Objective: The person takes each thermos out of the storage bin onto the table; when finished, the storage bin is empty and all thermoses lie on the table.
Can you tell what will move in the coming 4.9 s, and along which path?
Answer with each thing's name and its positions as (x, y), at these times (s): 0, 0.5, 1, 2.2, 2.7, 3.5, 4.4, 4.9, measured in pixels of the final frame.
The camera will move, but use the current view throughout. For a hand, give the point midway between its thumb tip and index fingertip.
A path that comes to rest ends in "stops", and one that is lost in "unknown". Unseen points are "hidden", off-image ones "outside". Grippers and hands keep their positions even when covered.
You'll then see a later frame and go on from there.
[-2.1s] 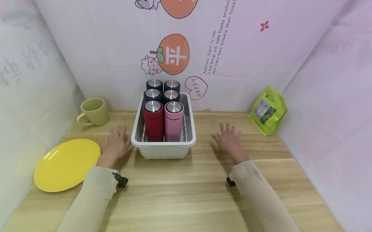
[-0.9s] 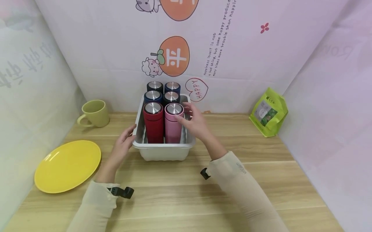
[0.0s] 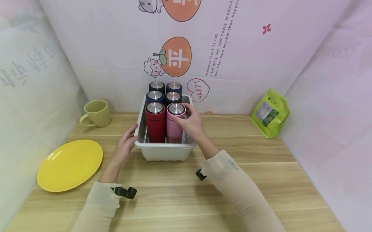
pink thermos: (175, 124) (180, 117) (195, 93) (246, 111) (249, 112) (250, 108) stops
right hand: (180, 110) (188, 95) (208, 65) (261, 87) (264, 92) (266, 91) (250, 76) (206, 83)

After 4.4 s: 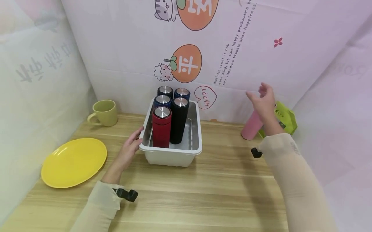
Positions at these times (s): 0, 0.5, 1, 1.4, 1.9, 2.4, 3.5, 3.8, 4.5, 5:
red thermos: (162, 128) (162, 128) (162, 128) (162, 128) (161, 128) (162, 128) (197, 107) (216, 101) (240, 112) (240, 117)
right hand: (259, 87) (215, 91) (182, 104) (170, 113) (166, 114) (167, 113) (209, 79) (230, 71) (255, 89) (254, 97)

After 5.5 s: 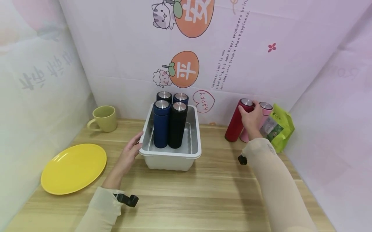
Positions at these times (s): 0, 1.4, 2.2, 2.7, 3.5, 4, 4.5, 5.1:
black thermos: (177, 126) (177, 126) (177, 126) (177, 126) (178, 125) (178, 126) (180, 124) (190, 108)
right hand: (251, 103) (253, 94) (213, 89) (190, 99) (182, 107) (182, 107) (184, 104) (200, 83)

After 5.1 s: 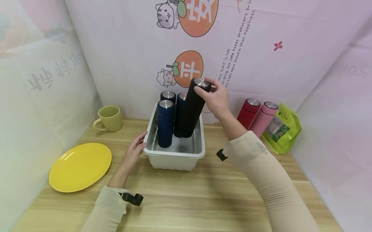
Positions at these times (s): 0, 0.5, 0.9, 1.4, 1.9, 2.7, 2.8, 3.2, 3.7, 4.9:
black thermos: (194, 108) (214, 97) (228, 100) (227, 112) (225, 117) (226, 119) (226, 119) (232, 118) stops
right hand: (204, 83) (231, 69) (245, 74) (240, 91) (236, 98) (235, 100) (236, 100) (235, 90) (210, 83) (170, 102)

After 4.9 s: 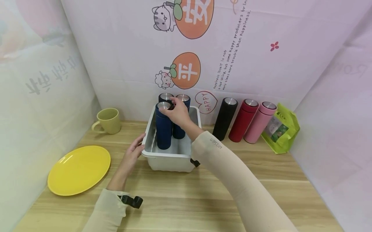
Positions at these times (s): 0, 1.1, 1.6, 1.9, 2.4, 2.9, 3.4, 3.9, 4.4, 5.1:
navy blue thermos: (164, 126) (166, 121) (186, 103) (206, 98) (234, 107) (253, 121) (261, 131) stops
right hand: (168, 103) (170, 98) (195, 75) (218, 67) (251, 78) (271, 96) (279, 109) (281, 113) (281, 114) (264, 92)

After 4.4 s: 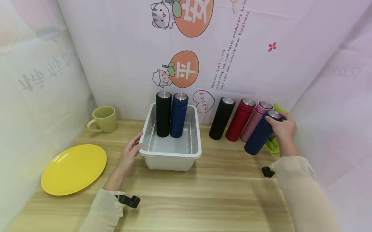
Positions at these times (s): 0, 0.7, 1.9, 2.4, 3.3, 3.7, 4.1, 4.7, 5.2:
navy blue thermos: (178, 115) (178, 115) (178, 115) (180, 115) (182, 113) (183, 104) (193, 94) (221, 97) (239, 112)
right hand: (278, 114) (262, 92) (193, 93) (185, 96) (187, 93) (190, 84) (204, 71) (237, 67) (256, 83)

